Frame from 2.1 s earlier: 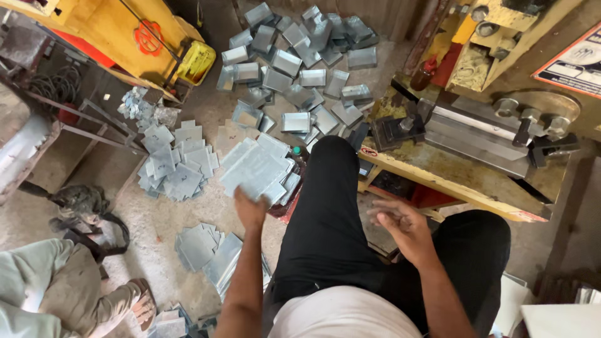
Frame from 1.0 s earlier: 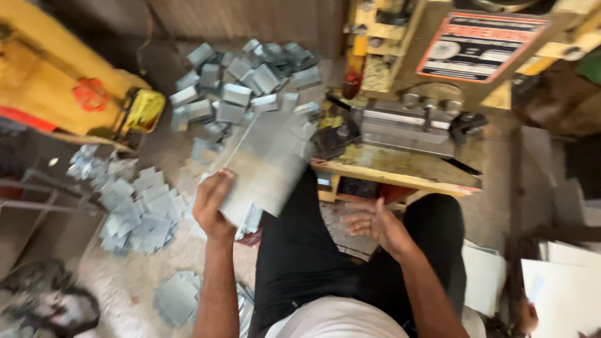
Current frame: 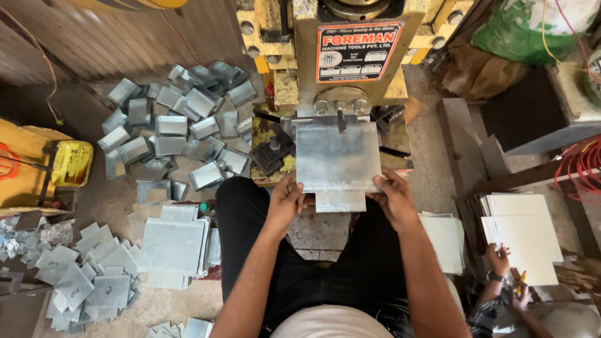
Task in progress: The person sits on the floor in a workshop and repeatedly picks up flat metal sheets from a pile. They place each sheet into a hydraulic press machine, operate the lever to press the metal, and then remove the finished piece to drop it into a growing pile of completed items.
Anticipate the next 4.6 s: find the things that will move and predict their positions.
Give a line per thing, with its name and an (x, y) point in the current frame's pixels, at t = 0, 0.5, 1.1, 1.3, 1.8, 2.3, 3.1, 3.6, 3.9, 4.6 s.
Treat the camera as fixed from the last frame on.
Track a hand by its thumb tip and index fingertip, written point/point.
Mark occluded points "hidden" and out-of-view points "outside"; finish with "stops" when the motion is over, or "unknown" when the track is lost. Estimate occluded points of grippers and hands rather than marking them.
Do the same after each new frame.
notched galvanized metal sheet: (338, 160) (337, 157) (340, 149) (359, 158) (335, 155) (334, 154) (362, 148) (333, 147) (334, 145) (341, 143)
left hand: (302, 183)/(304, 171) (296, 177)/(304, 170) (284, 177)/(310, 164) (309, 195)/(332, 176) (297, 182)/(301, 182) (294, 183)/(303, 176) (316, 185)/(326, 178) (308, 178)/(310, 171) (315, 184)/(315, 176) (347, 155)/(350, 167)
right hand: (376, 177)/(372, 166) (388, 161)/(377, 153) (384, 146)/(378, 141) (371, 192)/(360, 182) (376, 180)/(383, 159) (388, 166)/(376, 162) (392, 159)/(390, 149) (342, 176)/(339, 177) (344, 177)/(341, 179) (387, 175)/(364, 178)

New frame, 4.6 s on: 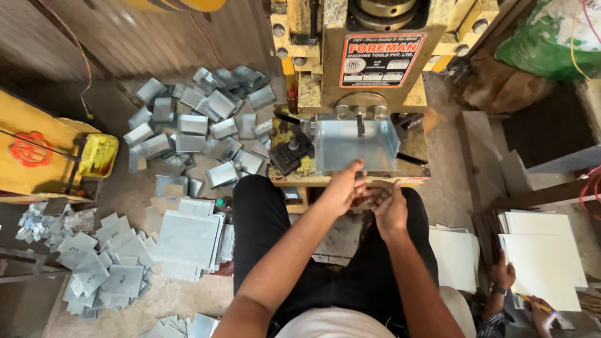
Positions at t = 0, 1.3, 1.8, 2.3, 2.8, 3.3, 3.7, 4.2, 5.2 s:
notched galvanized metal sheet: (356, 146) (348, 143) (355, 141) (335, 183) (171, 120) (214, 128) stops
notched galvanized metal sheet: (188, 239) (188, 239) (188, 239) (188, 239) (188, 239) (182, 233) (178, 231) (248, 205) (346, 165)
left hand: (361, 158)/(363, 171) (322, 166)/(311, 142) (328, 171)/(313, 145) (292, 202)/(296, 201) (219, 178)/(200, 168) (185, 235)/(143, 227) (159, 220)/(149, 225) (234, 233)/(239, 246) (311, 190)/(316, 184)
right hand: (400, 180)/(376, 182) (363, 167)/(384, 147) (367, 163)/(385, 144) (364, 189)/(371, 171) (295, 237)/(287, 222) (317, 231)/(312, 224) (324, 228)/(320, 224) (357, 197)/(329, 205) (387, 176)/(393, 158)

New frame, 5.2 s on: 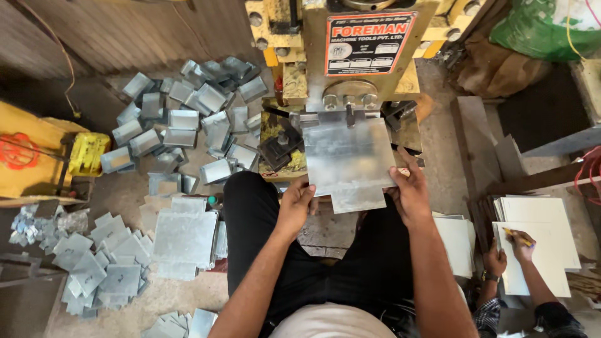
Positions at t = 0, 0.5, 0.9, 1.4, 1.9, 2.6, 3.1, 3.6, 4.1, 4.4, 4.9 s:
notched galvanized metal sheet: (348, 160) (346, 151) (346, 152) (348, 141) (342, 158) (347, 147) (359, 132) (357, 144) (348, 146) (347, 145) (352, 133)
left hand: (314, 186)/(319, 180) (305, 172)/(312, 166) (290, 164)/(311, 171) (291, 170)/(319, 158) (325, 182)/(333, 174) (308, 170)/(316, 168) (291, 163)/(320, 165) (326, 173)/(325, 167) (316, 171)/(320, 163) (313, 170)/(318, 163) (341, 185)/(341, 174)
right hand: (391, 170)/(396, 151) (388, 163)/(389, 147) (406, 153)/(388, 145) (393, 138)/(386, 142) (399, 203)/(395, 196) (391, 169)/(390, 154) (417, 142)/(399, 146) (365, 174)/(360, 169) (354, 175)/(352, 173) (353, 176)/(351, 175) (362, 183)/(362, 174)

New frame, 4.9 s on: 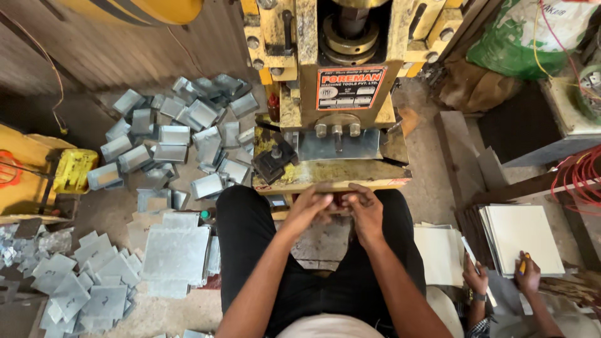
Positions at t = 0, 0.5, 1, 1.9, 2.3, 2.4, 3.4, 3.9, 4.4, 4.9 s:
notched galvanized metal sheet: (339, 145) (340, 189) (337, 151) (335, 146) (338, 149) (338, 146) (180, 83) (220, 129) stops
notched galvanized metal sheet: (176, 254) (176, 254) (176, 254) (176, 254) (176, 254) (176, 254) (176, 254) (168, 251) (167, 254) (123, 247)
left hand: (330, 197)/(329, 185) (317, 200)/(318, 212) (317, 183)/(306, 164) (301, 174)/(298, 159) (303, 171)/(290, 156) (304, 173)/(282, 149) (171, 185)/(169, 169) (167, 245)/(127, 245) (214, 260)/(187, 246) (115, 276)/(99, 267)
right hand: (350, 194)/(350, 185) (400, 180)/(369, 177) (350, 180)/(373, 150) (352, 173)/(371, 144) (350, 170)/(373, 142) (350, 169)/(378, 139) (298, 231)/(289, 215) (300, 226)/(294, 216) (297, 225)/(290, 217) (315, 227)/(307, 221)

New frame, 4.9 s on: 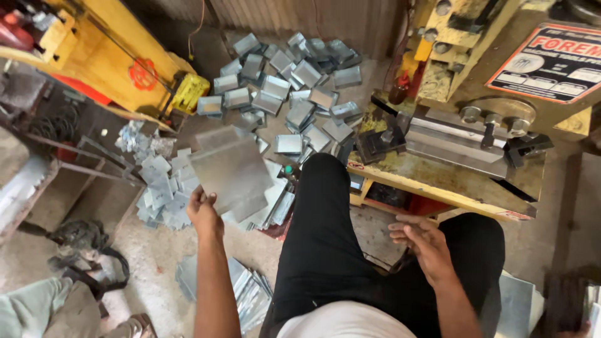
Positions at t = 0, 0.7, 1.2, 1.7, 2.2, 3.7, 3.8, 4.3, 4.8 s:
notched galvanized metal sheet: (230, 172) (438, 213) (453, 189) (449, 177) (453, 175) (453, 175) (453, 173) (472, 160) (473, 180)
left hand: (216, 192)/(207, 180) (413, 231)/(428, 234) (403, 197)/(403, 194) (398, 184)/(399, 174) (388, 174)/(402, 177) (401, 190)/(410, 180) (401, 189)/(411, 183) (388, 173)/(411, 181) (423, 201)/(432, 196)
right hand: (408, 227)/(399, 218) (506, 236)/(476, 216) (491, 223)/(488, 204) (490, 209)/(501, 196) (523, 209)/(506, 193) (495, 218)/(501, 201) (501, 215)/(501, 200) (550, 207)/(517, 195) (483, 214)/(483, 199)

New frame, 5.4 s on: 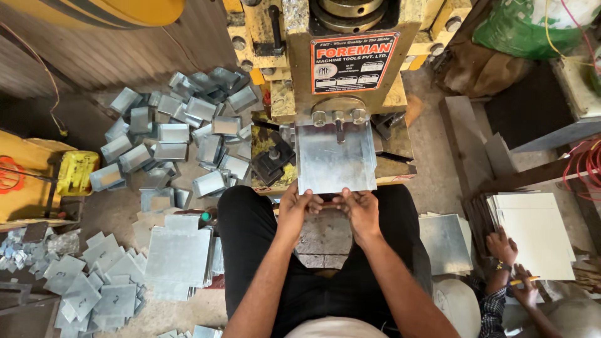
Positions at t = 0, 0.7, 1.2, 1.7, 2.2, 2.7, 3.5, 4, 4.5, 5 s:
notched galvanized metal sheet: (335, 158) (338, 152) (343, 198) (339, 152) (338, 148) (332, 157) (95, 161) (69, 169) stops
notched galvanized metal sheet: (177, 257) (177, 257) (177, 257) (177, 257) (177, 257) (177, 257) (177, 257) (182, 250) (178, 253) (168, 267)
left hand: (310, 190)/(311, 178) (335, 160)/(342, 178) (280, 180)/(316, 181) (313, 177)/(307, 162) (310, 178)/(297, 162) (306, 191)/(295, 166) (179, 202)/(190, 187) (174, 244)/(135, 246) (211, 253)/(192, 238) (184, 266)/(186, 262)
right hand: (344, 190)/(342, 191) (370, 188)/(358, 187) (389, 175)/(379, 155) (354, 176)/(375, 143) (356, 171)/(373, 150) (360, 178)/(367, 155) (298, 243)/(289, 220) (313, 229)/(306, 219) (304, 220)/(298, 215) (321, 229)/(314, 224)

